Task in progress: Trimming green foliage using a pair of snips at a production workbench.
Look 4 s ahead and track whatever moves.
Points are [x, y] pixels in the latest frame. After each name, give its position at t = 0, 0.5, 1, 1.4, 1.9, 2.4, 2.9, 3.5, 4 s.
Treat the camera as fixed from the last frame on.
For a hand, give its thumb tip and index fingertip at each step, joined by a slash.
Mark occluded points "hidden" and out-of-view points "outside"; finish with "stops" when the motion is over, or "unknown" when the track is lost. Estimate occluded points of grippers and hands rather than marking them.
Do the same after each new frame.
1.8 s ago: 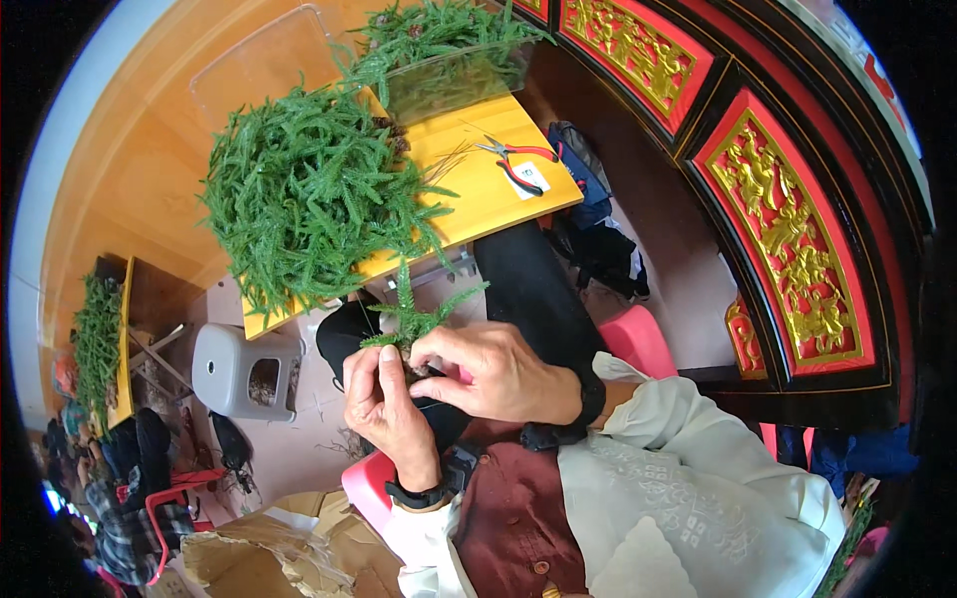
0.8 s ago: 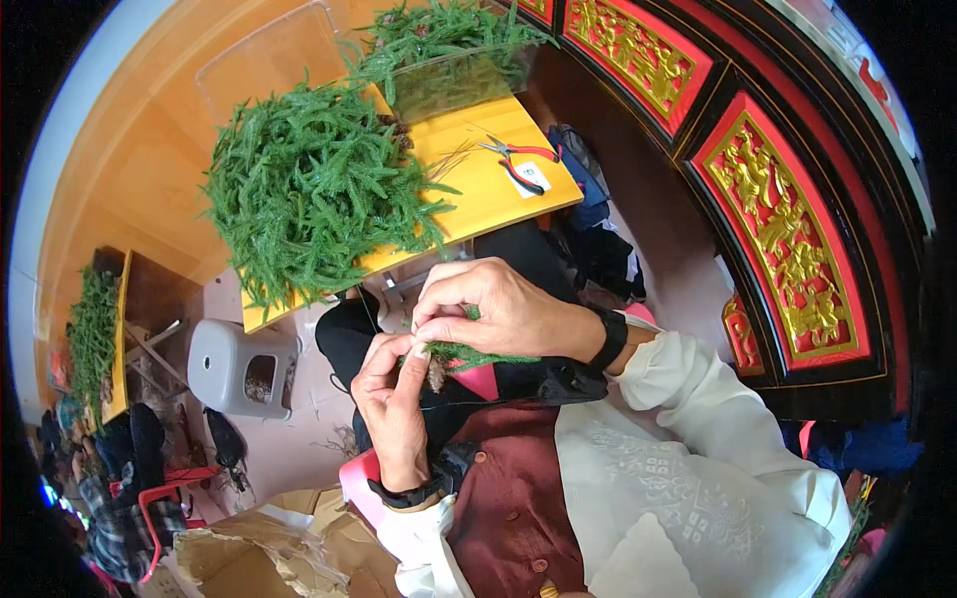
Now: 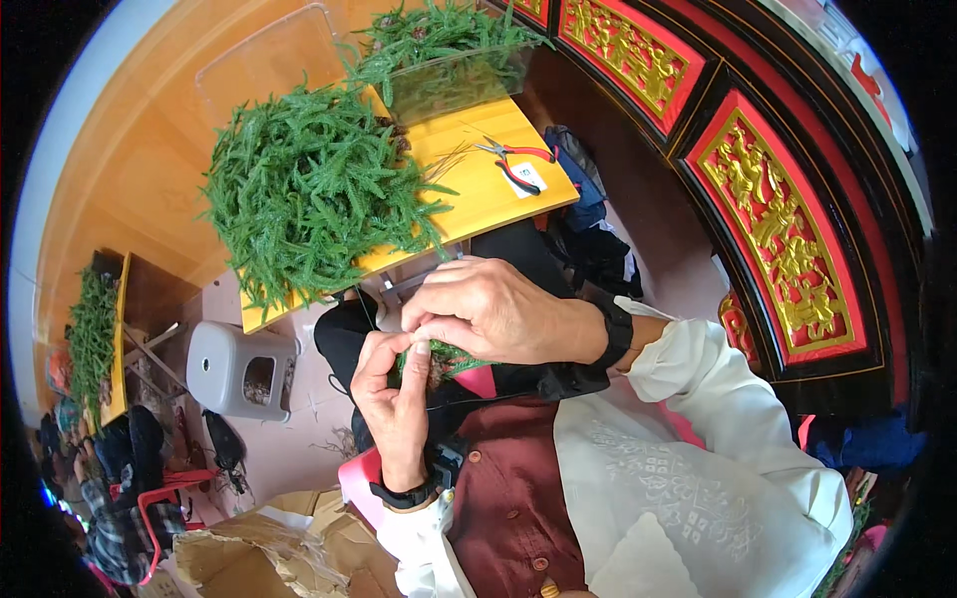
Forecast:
green fir sprig with pine cone: [446, 359] [471, 447] [485, 466] [446, 453] [413, 401] [407, 406] [425, 358] [382, 373] [398, 412]
red and black pliers: [511, 157] [511, 157] [511, 157] [511, 157] [508, 151] [514, 165] [398, 279] [416, 315] [430, 326]
left hand: [422, 347]/[422, 345] [421, 404]/[436, 390] [453, 425]/[453, 429] [416, 389]/[422, 404] [360, 370]/[373, 384] [356, 373]/[374, 382] [384, 332]/[393, 339] [351, 326]/[368, 353] [364, 362]/[381, 390]
right hand: [428, 335]/[417, 322] [466, 398]/[428, 393] [455, 435]/[465, 409] [441, 397]/[437, 374] [495, 188]/[508, 152] [509, 185]/[514, 156] [398, 319]/[390, 273] [442, 328]/[409, 304] [463, 330]/[428, 319]

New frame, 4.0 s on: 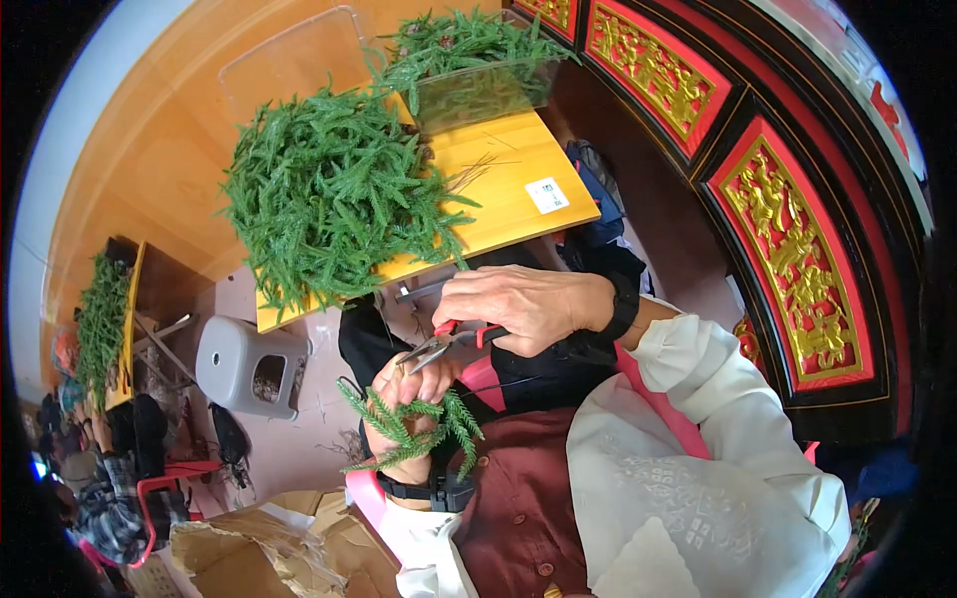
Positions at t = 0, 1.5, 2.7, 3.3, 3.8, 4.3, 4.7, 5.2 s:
green fir sprig with pine cone: [419, 423] [424, 420] [413, 368] [422, 363] [422, 370] [390, 372] [389, 371] [405, 374]
red and black pliers: [450, 338] [455, 340] [440, 346] [442, 340] [436, 333] [394, 344] [410, 345] [426, 352]
left hand: [389, 373]/[403, 400] [399, 375]/[414, 376] [398, 351]/[388, 348] [405, 348]/[391, 344] [403, 352]/[401, 348] [370, 361]/[366, 353] [370, 362]/[364, 355] [383, 365]/[376, 354]
right hand: [486, 346]/[453, 334] [488, 340]/[461, 326] [455, 371]/[467, 350] [457, 361]/[466, 339] [460, 333]/[463, 317] [428, 344]/[422, 324] [447, 360]/[440, 340] [455, 371]/[457, 359]

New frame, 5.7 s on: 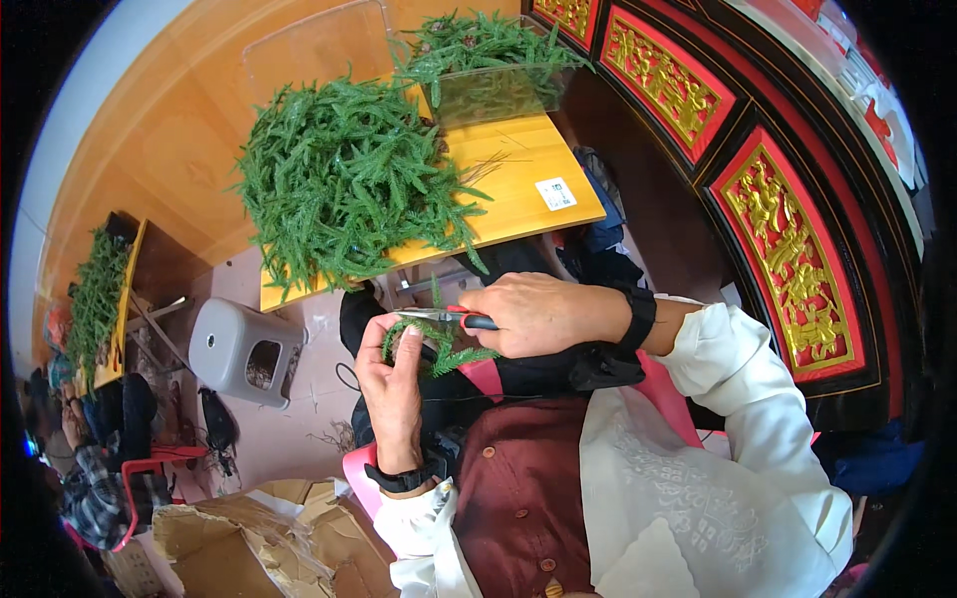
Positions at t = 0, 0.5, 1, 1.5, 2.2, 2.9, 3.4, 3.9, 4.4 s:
green fir sprig with pine cone: [435, 342] [433, 349] [426, 381] [431, 358] [440, 328] [441, 346] [436, 363] [457, 376] [455, 76]
red and black pliers: [453, 315] [448, 312] [459, 324] [462, 309] [466, 305] [484, 320] [480, 357] [548, 364] [525, 15]
left hand: [413, 328]/[409, 321] [409, 339]/[405, 318] [404, 352]/[425, 305] [412, 334]/[420, 290] [422, 328]/[384, 283] [415, 338]/[407, 316] [406, 356]/[395, 328] [423, 380]/[407, 328] [385, 327]/[338, 281]
right hand: [479, 336]/[480, 321] [488, 329]/[473, 308] [489, 345]/[467, 329] [485, 331]/[480, 311] [490, 327]/[495, 307] [492, 335]/[497, 301] [501, 347]/[500, 317] [521, 358]/[507, 330] [516, 78]/[524, 79]

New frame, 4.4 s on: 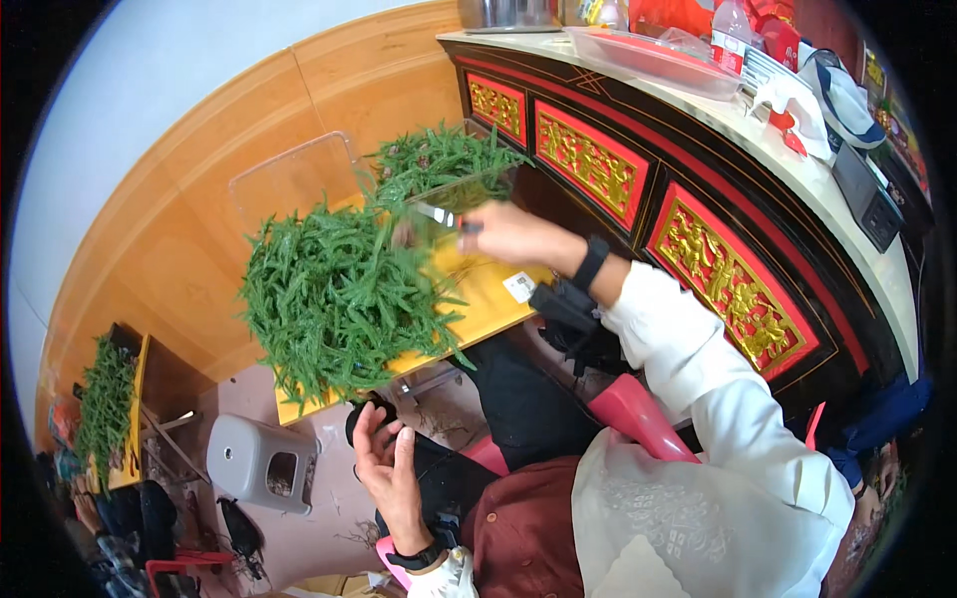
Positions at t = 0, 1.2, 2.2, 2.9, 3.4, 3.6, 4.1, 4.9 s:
red and black pliers: [453, 221] [490, 234] [503, 236] stops
small wired pine cone: hidden hidden hidden hidden [459, 241] [455, 241] [447, 243] [477, 255]
left hand: [407, 431]/[369, 406] [373, 339]/[369, 336] [420, 295]/[413, 291] unknown
right hand: [459, 247]/[466, 240] [478, 235]/[490, 217] [419, 219]/[415, 218] [414, 227]/[408, 223] [442, 220]/[440, 208] [444, 215]/[440, 206] [439, 214]/[431, 216] [488, 206]/[477, 208]

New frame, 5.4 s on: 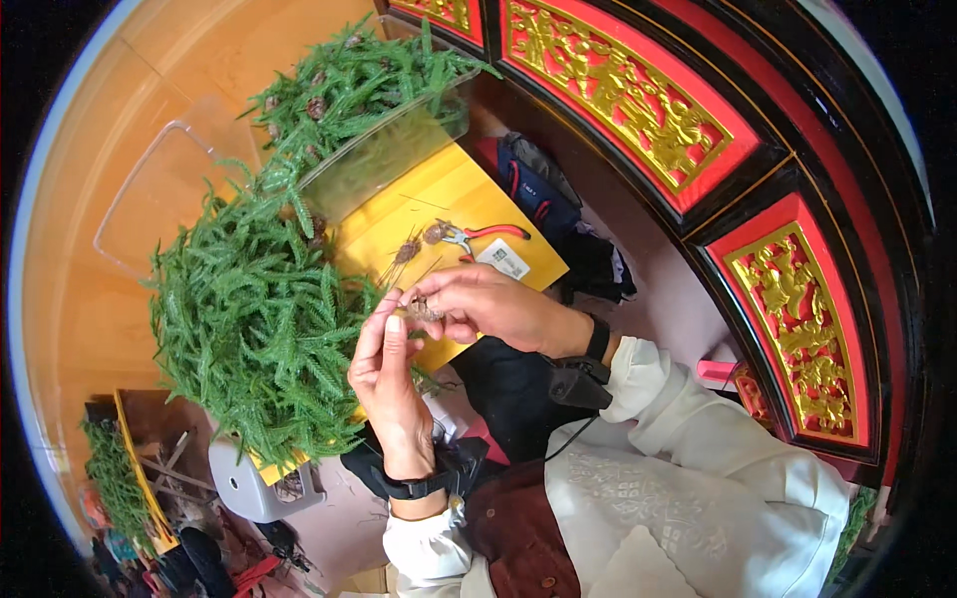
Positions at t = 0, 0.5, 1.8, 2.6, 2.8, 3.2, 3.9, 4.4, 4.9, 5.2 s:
small wired pine cone: [419, 309] [371, 385] [350, 382] [346, 382] [332, 399] [316, 439] [355, 414] [345, 372] [350, 415] [355, 423]
green fir sprig: hidden hidden hidden [205, 413] [235, 429] [287, 436] [365, 442] [348, 447] [336, 438] [321, 445]
left hand: [392, 318]/[397, 298] [339, 391]/[344, 384] [249, 379]/[229, 367] [179, 429]/[174, 425] [215, 445]/[205, 443] [262, 450]/[244, 443] [327, 442]/[315, 425] [313, 444]/[304, 436] [321, 447]/[295, 433] [293, 462]/[275, 443]
right hand: [430, 301]/[405, 304] [378, 385]/[358, 380] [348, 396]/[335, 368] [349, 396]/[338, 376] [333, 412]/[321, 396] [320, 445]/[301, 431] [357, 432]/[349, 422] [347, 380]/[333, 372] [353, 429]/[344, 423] [360, 433]/[353, 426]

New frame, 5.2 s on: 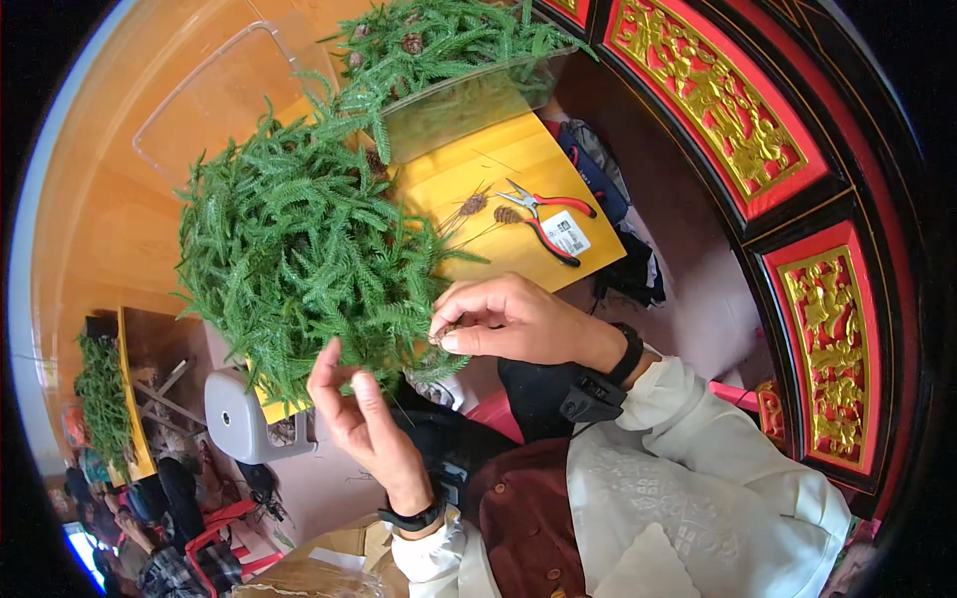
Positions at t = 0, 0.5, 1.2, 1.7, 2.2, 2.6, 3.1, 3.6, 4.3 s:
small wired pine cone: [446, 335] [464, 348] [468, 344] [449, 355] [455, 345] [444, 353] [426, 353] [418, 360] [449, 386]
green fir sprig: [396, 356] [424, 362] [410, 360] [401, 364] [403, 365] [407, 366] [408, 369] [410, 358] [454, 367]
left hand: [358, 372]/[336, 347] [389, 346]/[401, 328] [393, 358]/[382, 345] [373, 361]/[372, 355] [396, 360]/[374, 348] [407, 358]/[383, 344] [378, 360]/[385, 349] [399, 363]/[402, 352] [423, 371]/[429, 369]
right hand: [451, 345]/[439, 339] [470, 368]/[457, 356] [473, 361]/[459, 349] [447, 373]/[440, 360] [451, 363]/[442, 347] [444, 370]/[433, 355] [429, 367]/[420, 342] [425, 377]/[437, 358] [431, 326]/[426, 323]

